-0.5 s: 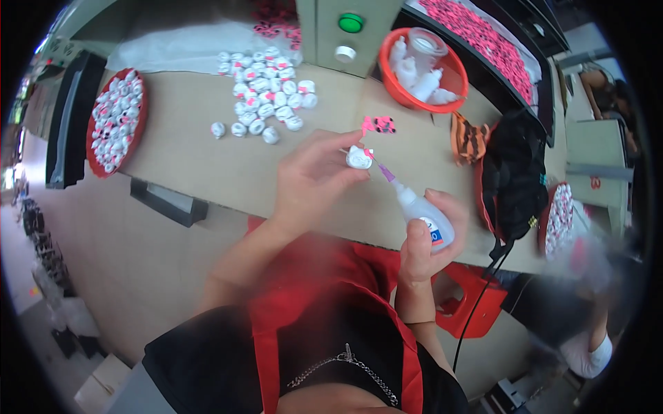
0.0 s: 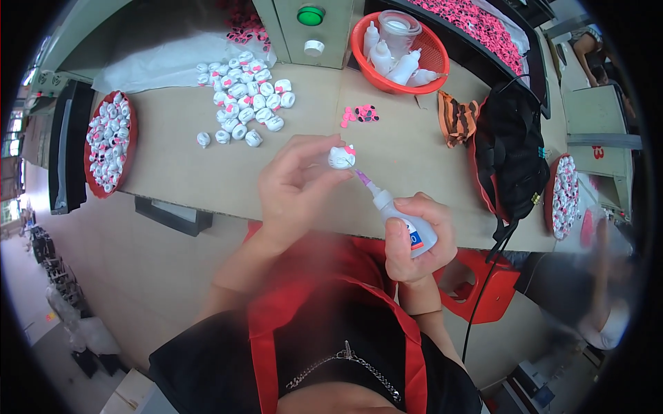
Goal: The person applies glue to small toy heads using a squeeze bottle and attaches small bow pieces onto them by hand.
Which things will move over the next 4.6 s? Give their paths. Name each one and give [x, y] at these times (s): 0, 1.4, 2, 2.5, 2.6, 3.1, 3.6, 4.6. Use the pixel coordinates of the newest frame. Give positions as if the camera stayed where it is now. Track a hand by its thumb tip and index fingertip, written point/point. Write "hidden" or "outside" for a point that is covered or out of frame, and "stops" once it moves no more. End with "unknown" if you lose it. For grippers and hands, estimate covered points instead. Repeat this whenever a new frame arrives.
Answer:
white cat toy head: [342, 157] [317, 145] [303, 150] [349, 160] [351, 163] [347, 161] [350, 162] [155, 117]
glue squeeze bottle with purple nozzle: [405, 225] [394, 179] [361, 128] [401, 174] [402, 174] [391, 179] [391, 185] [385, 168]
left hand: [341, 174]/[336, 139] [315, 162]/[310, 130] [304, 164]/[299, 135] [345, 173]/[348, 147] [346, 176]/[350, 151] [341, 170]/[347, 148] [338, 164]/[339, 137] [156, 129]/[152, 117]
right hand: [389, 215]/[403, 201] [383, 181]/[386, 171] [355, 129]/[364, 118] [360, 172]/[368, 164] [363, 171]/[372, 165] [358, 173]/[363, 159] [358, 176]/[363, 161] [350, 158]/[354, 151]

